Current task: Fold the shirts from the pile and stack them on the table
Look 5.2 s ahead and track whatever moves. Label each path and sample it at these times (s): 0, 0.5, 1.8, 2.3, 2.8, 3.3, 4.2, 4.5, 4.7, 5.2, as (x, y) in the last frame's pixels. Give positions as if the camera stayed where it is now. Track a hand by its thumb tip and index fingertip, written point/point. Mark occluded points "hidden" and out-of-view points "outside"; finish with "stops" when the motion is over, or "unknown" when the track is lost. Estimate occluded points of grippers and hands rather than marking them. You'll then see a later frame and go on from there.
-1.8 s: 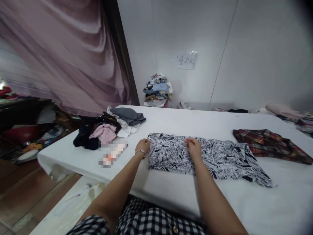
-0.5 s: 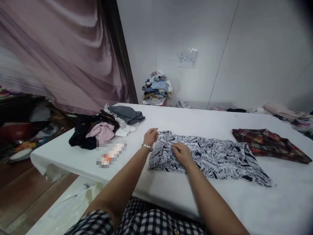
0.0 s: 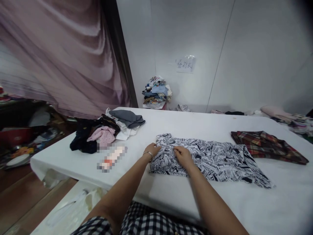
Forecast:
black-and-white patterned shirt: (208, 160) (207, 158) (201, 158) (199, 158) (206, 159) (211, 159) (214, 156) stops
left hand: (161, 147)/(156, 146) (161, 150)/(158, 147) (161, 149)/(159, 148) (163, 149)/(160, 148) (178, 141)/(176, 136) (187, 148)/(188, 147) (193, 170)/(198, 165) (192, 169)/(198, 168) (199, 173)/(198, 169) (190, 146)/(189, 145)
right hand: (175, 151)/(171, 150) (170, 135)/(169, 132) (169, 139)/(169, 140) (166, 144)/(166, 139) (182, 140)/(180, 139) unknown

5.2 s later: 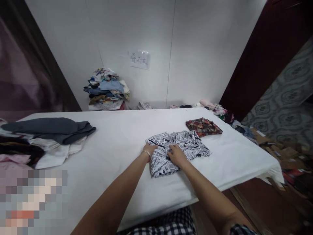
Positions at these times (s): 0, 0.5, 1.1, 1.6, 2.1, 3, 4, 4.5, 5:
black-and-white patterned shirt: (176, 149) (135, 164) (134, 163) (136, 163) (131, 166) (145, 158) (147, 156) stops
left hand: (157, 146)/(155, 145) (108, 165)/(105, 166) (110, 165)/(107, 166) (111, 165)/(109, 165) (110, 166)/(109, 164) (127, 145)/(120, 142) (129, 149)/(127, 145) (129, 146)/(127, 142) (134, 138)/(134, 138)
right hand: (168, 152)/(168, 148) (154, 158)/(151, 151) (163, 140)/(165, 143) (168, 143)/(171, 141) (147, 150)/(148, 143) (142, 151)/(138, 148) (147, 156)/(147, 144) (156, 154)/(157, 149) (150, 163)/(156, 151)

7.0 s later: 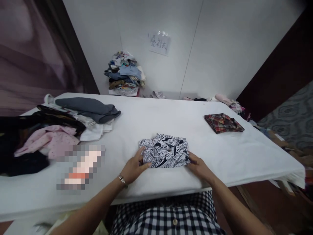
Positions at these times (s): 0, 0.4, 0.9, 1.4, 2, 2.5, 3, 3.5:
left hand: (148, 162)/(145, 147) (158, 140)/(153, 139) (148, 142)/(147, 144) (149, 147)/(148, 141) (150, 146)/(147, 142) (150, 147)/(150, 141) (162, 154)/(159, 143) (160, 159)/(166, 152)

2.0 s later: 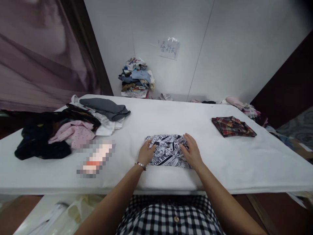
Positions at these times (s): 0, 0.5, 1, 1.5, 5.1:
black-and-white patterned shirt: (168, 151) (166, 152) (169, 151) (170, 149) (219, 125)
left hand: (154, 145)/(152, 140) (155, 144)/(155, 139) (166, 153)/(164, 142) (163, 157)/(170, 151) (171, 174)/(171, 162)
right hand: (181, 145)/(182, 136) (171, 154)/(172, 144) (175, 156)/(175, 146) (178, 168)/(174, 169) unknown

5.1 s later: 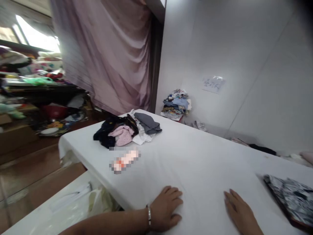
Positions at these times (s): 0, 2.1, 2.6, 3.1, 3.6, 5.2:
navy shirt with colored dots: (106, 132) (91, 115) (140, 139) (182, 177) (200, 183) (188, 176)
left hand: (180, 223)/(185, 206) (101, 93)/(104, 92) (179, 134)/(183, 136) (214, 192)/(219, 185) (174, 173)/(175, 172) unknown

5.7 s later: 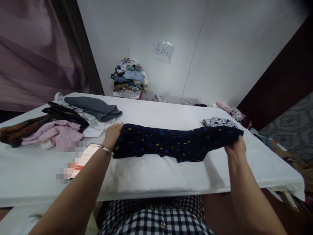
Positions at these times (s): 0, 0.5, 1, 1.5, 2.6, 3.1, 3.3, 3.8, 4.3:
navy shirt with colored dots: (174, 142) (177, 133) (171, 139) (170, 138) (179, 148) (176, 149) (180, 149) (181, 146) (179, 143)
left hand: (123, 122)/(122, 129) (126, 100)/(124, 106) (152, 146)/(153, 141) (143, 138)/(144, 139) (136, 152)/(138, 146) (177, 125)/(180, 127) (183, 147)/(190, 136) (157, 156)/(153, 139) (135, 123)/(138, 126)

